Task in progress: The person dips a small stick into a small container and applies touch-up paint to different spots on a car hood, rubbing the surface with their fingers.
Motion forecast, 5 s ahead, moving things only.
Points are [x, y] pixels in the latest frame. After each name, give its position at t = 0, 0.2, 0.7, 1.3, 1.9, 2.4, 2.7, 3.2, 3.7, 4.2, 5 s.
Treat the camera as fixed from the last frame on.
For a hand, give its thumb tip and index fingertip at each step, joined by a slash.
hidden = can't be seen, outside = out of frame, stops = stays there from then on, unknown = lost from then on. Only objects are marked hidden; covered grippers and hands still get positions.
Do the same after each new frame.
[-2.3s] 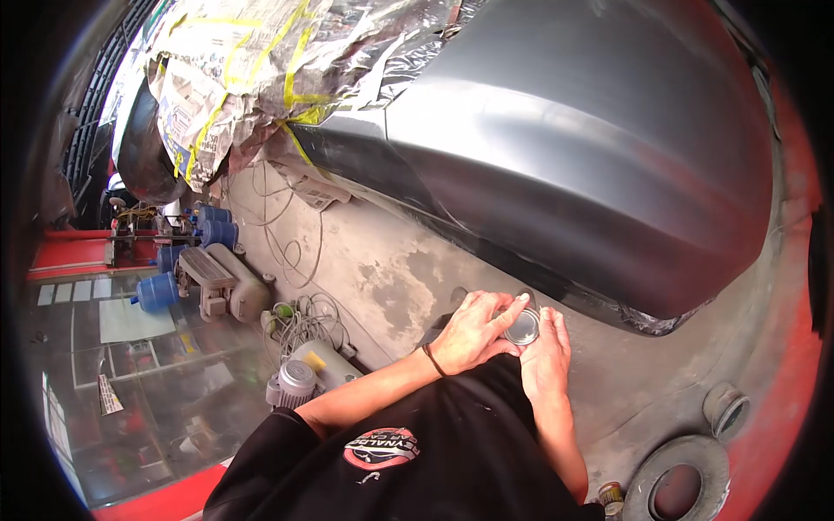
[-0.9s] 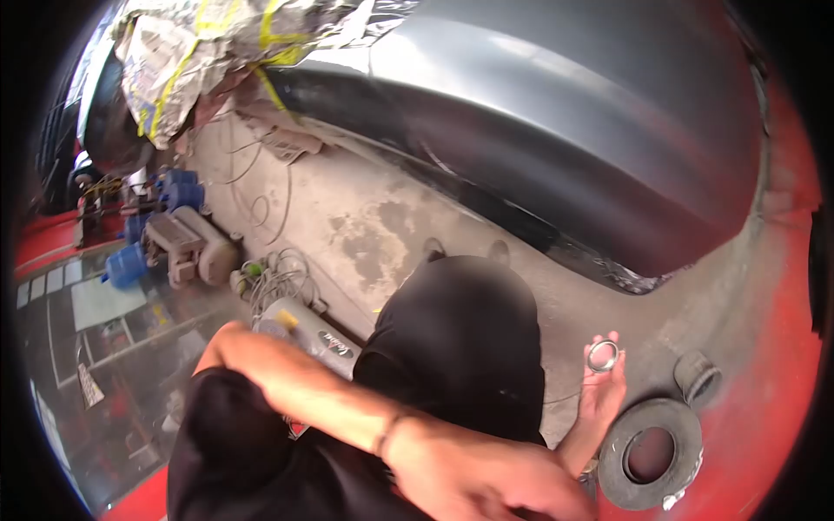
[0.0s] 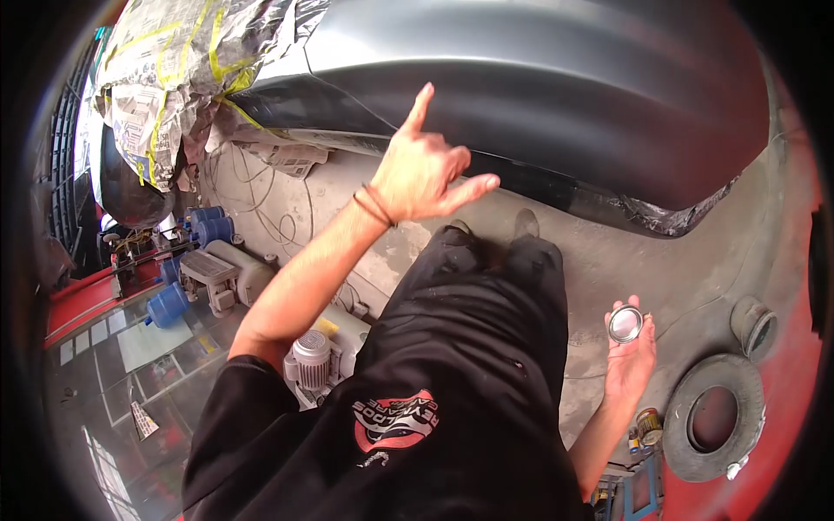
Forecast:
small round metal paint can: [625, 324] [626, 332] [634, 327] [608, 329] [597, 339] [554, 332] [533, 334] [527, 348] [514, 329] [488, 308] [504, 306]
left hand: [495, 183]/[444, 180] [503, 162]/[451, 160] [383, 267]/[389, 270] [363, 248]/[379, 261] [356, 189]/[377, 205] [360, 161]/[362, 162] [371, 185]/[382, 188] [313, 104]/[308, 100] [321, 155]/[314, 143] [365, 263]/[390, 241] [309, 64]/[301, 28]
right hand: [650, 321]/[644, 313] [649, 329]/[644, 321] [659, 322]/[654, 314] [634, 329]/[630, 316] [621, 342]/[616, 329] [579, 333]/[576, 320] [558, 334]/[555, 322] [549, 350]/[547, 339] [540, 328]/[539, 319] [514, 296]/[509, 290] [537, 297]/[535, 289]

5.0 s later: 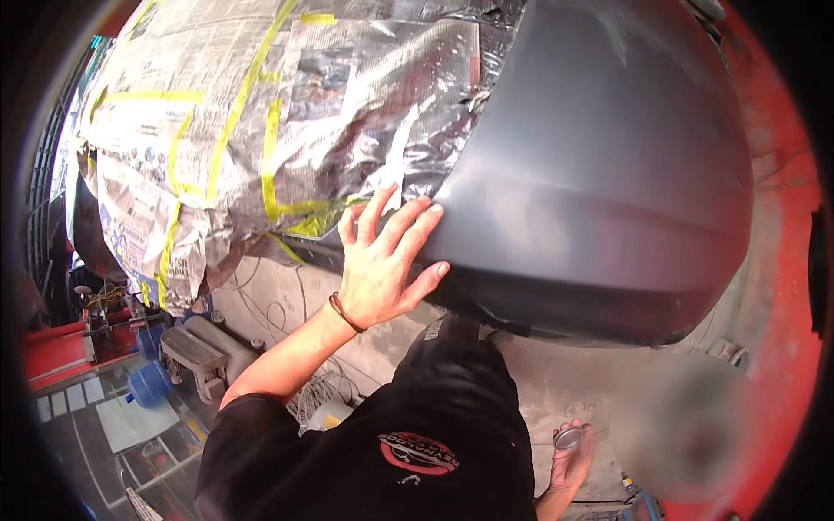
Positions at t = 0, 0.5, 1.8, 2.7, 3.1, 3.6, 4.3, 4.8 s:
small round metal paint can: [567, 440] [574, 436] [575, 422] [577, 451] [580, 457] [533, 447] [416, 386] [407, 376]
small thin white touch-up stick: hidden hidden hidden hidden hidden [588, 447] [476, 404] [433, 386]
left hand: [441, 265]/[435, 212] [474, 244]/[478, 193] [552, 441]/[602, 409] [557, 465]/[591, 444] [564, 472]/[595, 453] [526, 460]/[545, 432] [425, 400]/[406, 368] [422, 389]/[392, 359]
right hand: [590, 432]/[588, 426] [595, 429]/[592, 423] [602, 417]/[596, 411] [602, 446]/[599, 440] [607, 452]/[605, 447] [590, 447]/[598, 438] [469, 402]/[478, 392] [428, 385]/[424, 375]

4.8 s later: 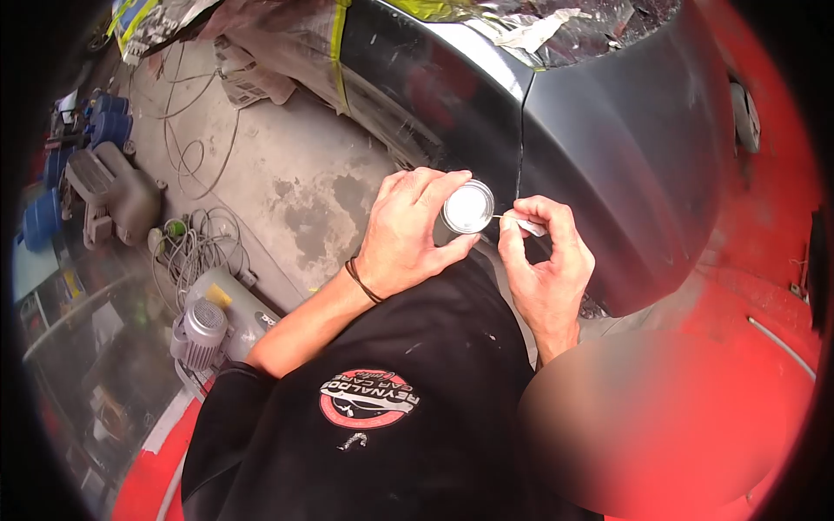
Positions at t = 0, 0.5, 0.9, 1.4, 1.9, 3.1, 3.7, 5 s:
small round metal paint can: [467, 208] [468, 206] [450, 193] [392, 219] [411, 242] [406, 240] [383, 241] [314, 269]
small thin white touch-up stick: [523, 223] [514, 215] [579, 201] [642, 114] [620, 88] [617, 87] [663, 136] [673, 171]
left hand: [466, 235]/[471, 175] [468, 233]/[468, 172] [455, 220]/[445, 160] [416, 232]/[372, 198] [433, 250]/[388, 224] [430, 247]/[385, 222] [407, 246]/[358, 226] [333, 255]/[299, 262]
right hand: [509, 222]/[523, 204] [499, 214]/[510, 195] [568, 197]/[582, 183] [637, 110]/[642, 103] [614, 85]/[618, 76] [612, 85]/[615, 76] [660, 131]/[664, 128] [667, 170]/[677, 164]

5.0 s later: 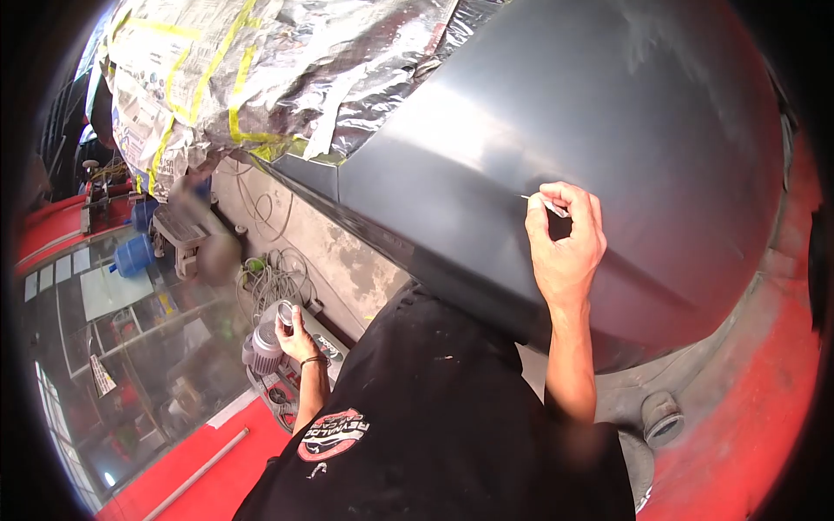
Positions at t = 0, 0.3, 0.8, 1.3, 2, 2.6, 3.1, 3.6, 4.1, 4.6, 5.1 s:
small round metal paint can: [287, 317] [296, 314] [301, 322] [307, 314] [316, 326] [315, 312] [318, 314] [319, 314] [319, 313] [312, 315] [310, 315]
small thin white touch-up stick: [547, 203] [522, 182] [504, 166] [443, 180] [305, 322] [336, 291] [456, 153] [458, 153] [458, 155] [524, 152] [497, 162]
left hand: [294, 309]/[282, 311] [304, 308]/[289, 310] [309, 314]/[295, 318] [318, 309]/[298, 308] [332, 329]/[298, 319] [330, 314]/[301, 304] [331, 313]/[308, 307] [332, 314]/[307, 307] [331, 313]/[306, 307] [326, 313]/[302, 308] [323, 312]/[302, 307]
right hand: [538, 204]/[547, 190] [514, 183]/[519, 170] [497, 167]/[501, 155] [435, 181]/[439, 165] [310, 322]/[299, 317] [333, 294]/[329, 284] [443, 156]/[453, 142] [447, 155]/[456, 141] [448, 156]/[455, 142] [511, 149]/[523, 137] [484, 161]/[492, 148]

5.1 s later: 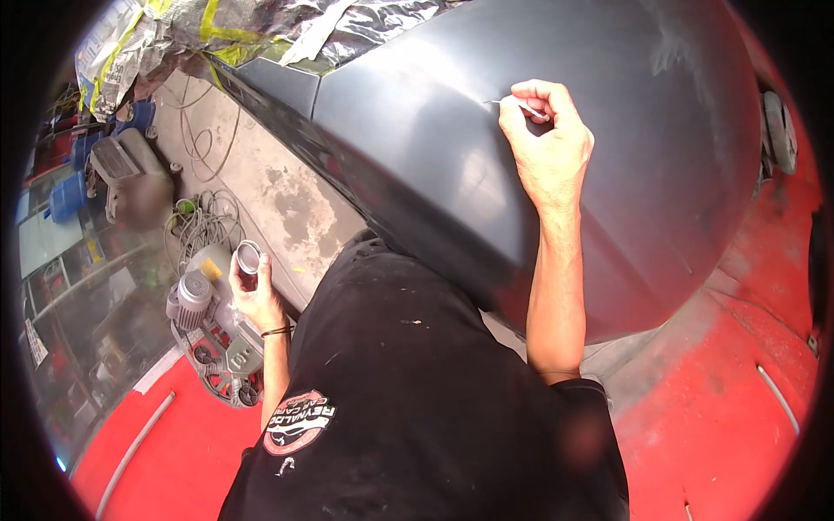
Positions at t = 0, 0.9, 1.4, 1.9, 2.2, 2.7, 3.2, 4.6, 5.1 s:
small thin white touch-up stick: [523, 108] [516, 106] [525, 110] [520, 107] [525, 106] [522, 109] [522, 108] [584, 134] [566, 139]
right hand: [508, 103]/[520, 92] [504, 103]/[515, 92] [516, 107]/[524, 95] [509, 106]/[520, 93] [513, 106]/[523, 92] [511, 107]/[521, 94] [510, 108]/[522, 95] [573, 126]/[584, 120] [554, 136]/[564, 126]

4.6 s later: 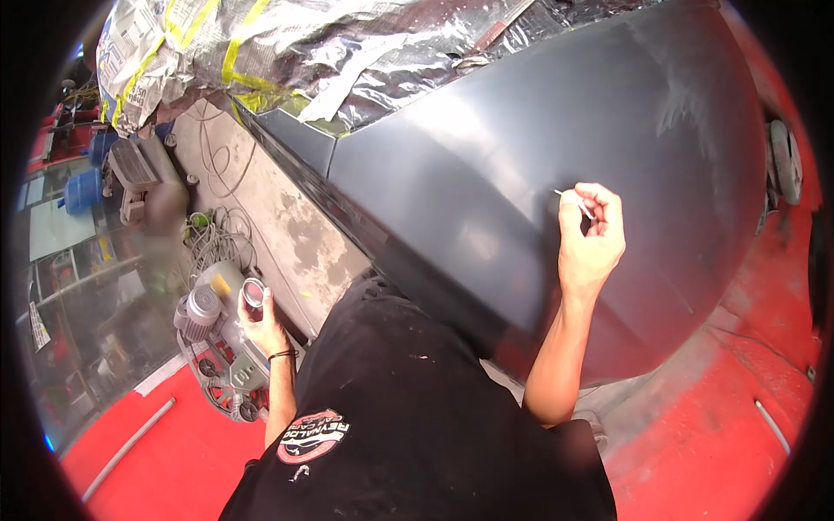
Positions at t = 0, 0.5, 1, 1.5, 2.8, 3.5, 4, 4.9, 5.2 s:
small round metal paint can: [253, 294] [259, 292] [245, 286] [232, 281] [279, 375] [287, 370] [299, 373] [324, 394] [321, 408]
small thin white touch-up stick: [576, 203] [556, 213] hidden hidden [648, 354] [665, 344] [634, 365] [380, 424] [320, 417]
left hand: [267, 291]/[244, 288] [271, 288]/[251, 286] [279, 271]/[259, 261] [244, 269]/[226, 261] [280, 353]/[273, 360] [289, 353]/[280, 359] [308, 365]/[291, 366] [342, 398]/[309, 386] [338, 412]/[305, 401]
right hand: [566, 195]/[578, 189] [545, 209]/[555, 200] [127, 402]/[116, 387] [162, 275]/[168, 258] [642, 354]/[652, 349] [660, 344]/[670, 340] [628, 364]/[637, 363] [379, 422]/[373, 422] [321, 418]/[314, 416]

